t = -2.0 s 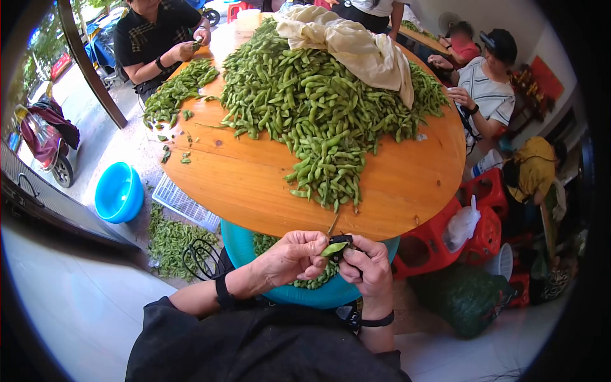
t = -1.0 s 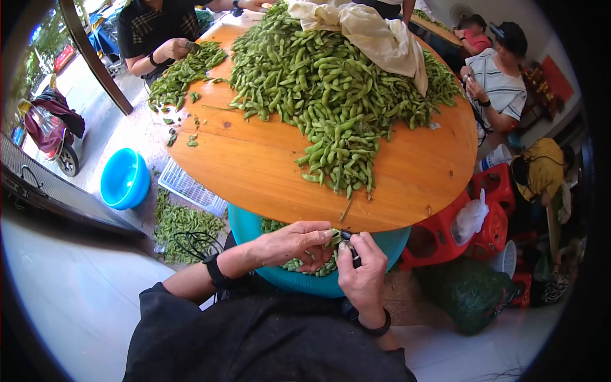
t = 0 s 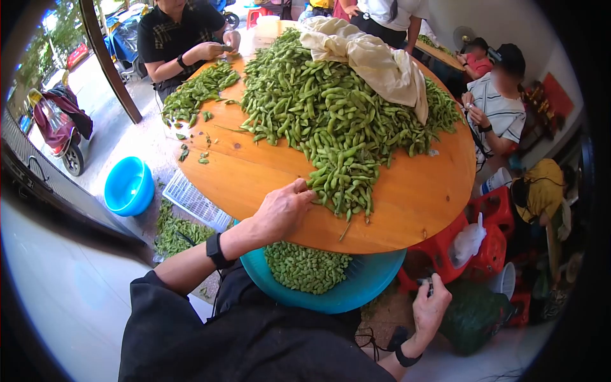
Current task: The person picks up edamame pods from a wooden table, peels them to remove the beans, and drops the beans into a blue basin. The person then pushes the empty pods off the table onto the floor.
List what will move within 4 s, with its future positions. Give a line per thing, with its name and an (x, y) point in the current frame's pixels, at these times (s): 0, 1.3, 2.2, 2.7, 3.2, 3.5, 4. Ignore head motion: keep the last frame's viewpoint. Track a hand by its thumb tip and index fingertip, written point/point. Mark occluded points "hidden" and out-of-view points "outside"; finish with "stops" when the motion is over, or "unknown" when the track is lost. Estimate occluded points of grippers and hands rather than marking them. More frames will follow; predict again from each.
green edamame pod: hidden (346, 251) (338, 221) (341, 226) (412, 257) hidden hidden
green edamame pod: hidden (323, 212) (323, 212) (323, 212) (323, 212) (325, 210) (341, 231)
left hand: (308, 207)/(314, 196) (339, 251)/(338, 244) (336, 228)/(350, 219) (338, 228)/(350, 224) (330, 279)/(339, 274) (316, 220)/(321, 208) (334, 233)/(339, 234)
right hand: (426, 284)/(428, 281) (351, 255)/(342, 252) (343, 232)/(345, 229) (347, 237)/(348, 230) (418, 263)/(414, 265) (426, 269)/(427, 264) (349, 241)/(341, 233)

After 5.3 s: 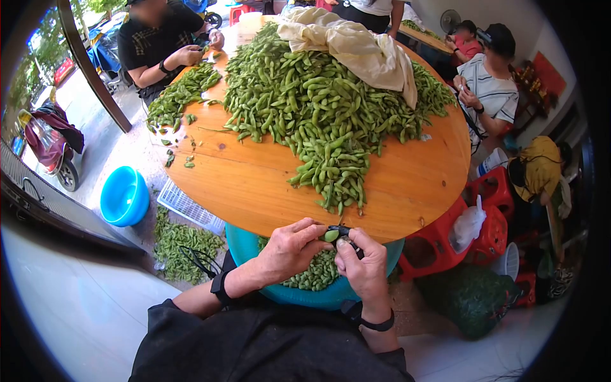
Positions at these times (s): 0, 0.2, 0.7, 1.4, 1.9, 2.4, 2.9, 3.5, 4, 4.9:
green edamame pod: (331, 235) (326, 238) (323, 237) (329, 244) (324, 243) (318, 242) (407, 263) hidden hidden hidden
green edamame pod: hidden hidden hidden hidden hidden hidden hidden hidden (337, 237) (338, 209)
left hand: (327, 248)/(325, 232) (322, 238)/(322, 255) (321, 236)/(330, 233) (324, 245)/(333, 246) (328, 243)/(336, 244) (314, 242)/(329, 238) (311, 287)/(325, 279) (320, 211)/(322, 204) (330, 239)/(330, 239) (329, 206)/(331, 201)
right hand: (340, 241)/(335, 238) (336, 244)/(332, 242) (332, 248)/(334, 239) (335, 247)/(337, 235) (322, 229)/(327, 215) (325, 244)/(329, 231) (417, 261)/(420, 259) (385, 251)/(385, 244) (343, 244)/(337, 239) (351, 208)/(343, 207)

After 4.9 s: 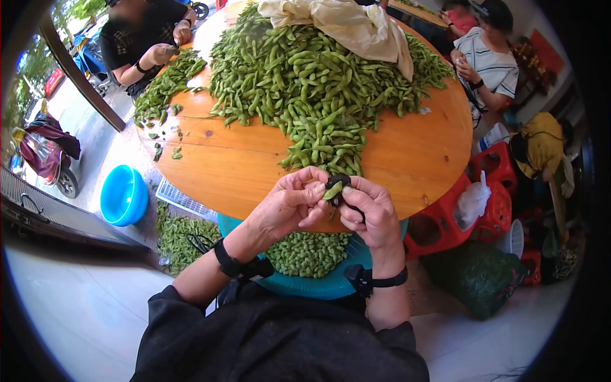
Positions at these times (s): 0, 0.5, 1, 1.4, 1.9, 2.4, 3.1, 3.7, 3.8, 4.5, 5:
green edamame pod: (332, 191) (330, 189) (327, 187) (326, 185) (336, 227) (332, 251) (330, 253) (324, 254) (325, 256) hidden hidden
left hand: (322, 188)/(325, 183) (332, 191)/(317, 199) (320, 200)/(310, 200) (309, 181)/(313, 196) (308, 255)/(310, 256) (331, 257)/(320, 251) (311, 249)/(323, 249) (319, 257)/(326, 259) (318, 258)/(328, 257) (338, 200)/(330, 197) (334, 189)/(331, 185)
right hand: (347, 189)/(337, 189) (335, 195)/(334, 188) (328, 200)/(324, 203) (340, 186)/(333, 186) (350, 229)/(346, 225) (340, 254)/(343, 249) (343, 255)/(345, 254) (335, 258)/(338, 253) (335, 259)/(339, 254) (424, 251)/(427, 247) (367, 224)/(365, 218)

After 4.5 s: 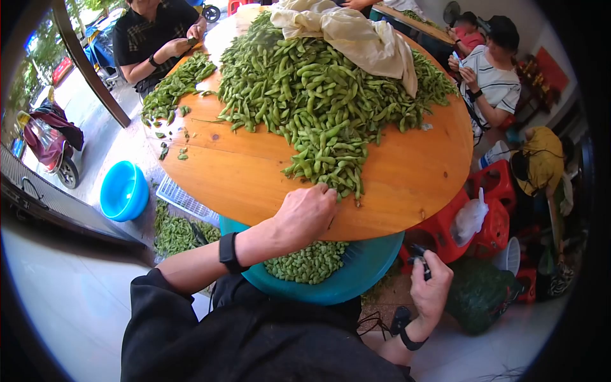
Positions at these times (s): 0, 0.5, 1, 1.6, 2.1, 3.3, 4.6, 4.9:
green edamame pod: hidden hidden (329, 220) (333, 237) (325, 243) hidden hidden hidden
thin green plant stem: (332, 222) (332, 222) (332, 222) (332, 222) (332, 222) (333, 209) (224, 151) (224, 151)
left hand: (337, 210)/(329, 206) (333, 199)/(331, 195) (324, 227)/(318, 223) (324, 237)/(330, 228) (316, 238)/(332, 221) (313, 191)/(312, 186) (264, 168)/(262, 147) (313, 165)/(313, 157)
right hand: (418, 263)/(421, 259) (364, 234)/(363, 229) (333, 223)/(324, 220) (344, 239)/(334, 239) (327, 247)/(327, 238) (401, 259)/(402, 256) (390, 258)/(390, 253) (386, 258)/(386, 250)

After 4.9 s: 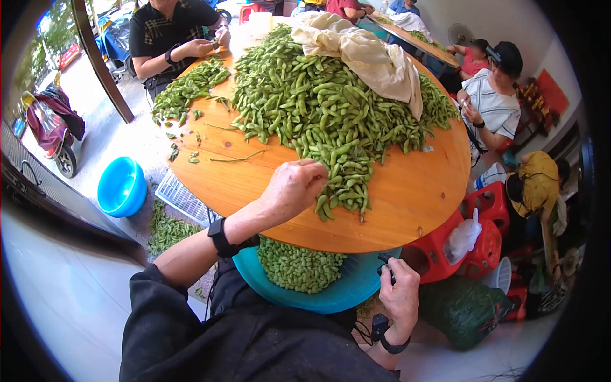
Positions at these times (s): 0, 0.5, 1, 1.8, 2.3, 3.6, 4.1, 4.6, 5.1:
green edamame pod: hidden (330, 251) (330, 257) (333, 278) (328, 265) (387, 296) hidden hidden hidden
green edamame pod: hidden hidden hidden hidden hidden hidden hidden (331, 249) (328, 263)
left hand: (325, 180)/(325, 172) (325, 245)/(329, 244) (326, 254)/(325, 256) (330, 275)/(328, 278) (326, 260)/(326, 274) (318, 267)/(325, 261) (321, 203)/(318, 195) (326, 249)/(323, 255) (332, 262)/(324, 269)
right hand: (386, 270)/(386, 263) (337, 245)/(334, 239) (334, 262)/(335, 250) (345, 275)/(338, 273) (336, 272)/(336, 273) (415, 295)/(418, 290) (368, 254)/(367, 245) (339, 255)/(334, 251) (337, 269)/(339, 262)

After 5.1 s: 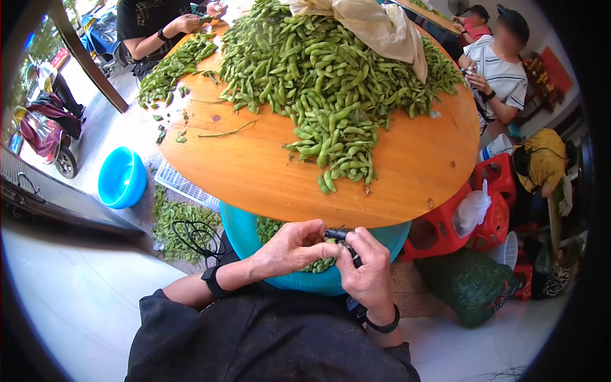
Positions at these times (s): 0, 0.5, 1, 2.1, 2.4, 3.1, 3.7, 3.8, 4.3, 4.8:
green edamame pod: hidden hidden (326, 184) (341, 250) (339, 241) (331, 246) (337, 242) (338, 241) (334, 244) (343, 244)
left hand: (335, 241)/(326, 249) (322, 250)/(328, 235) (316, 189)/(326, 182) (333, 251)/(332, 252) (335, 246)/(331, 238) (328, 243)/(321, 262) (322, 245)/(321, 251) (324, 245)/(324, 251) (338, 245)/(334, 253) (333, 247)/(340, 253)
right hand: (341, 249)/(343, 241) (333, 250)/(336, 246) (420, 263)/(421, 254) (350, 251)/(346, 252) (346, 249)/(347, 243) (339, 245)/(334, 246) (346, 241)/(346, 236) (347, 242)/(348, 236) (342, 247)/(347, 238) (352, 244)/(350, 227)

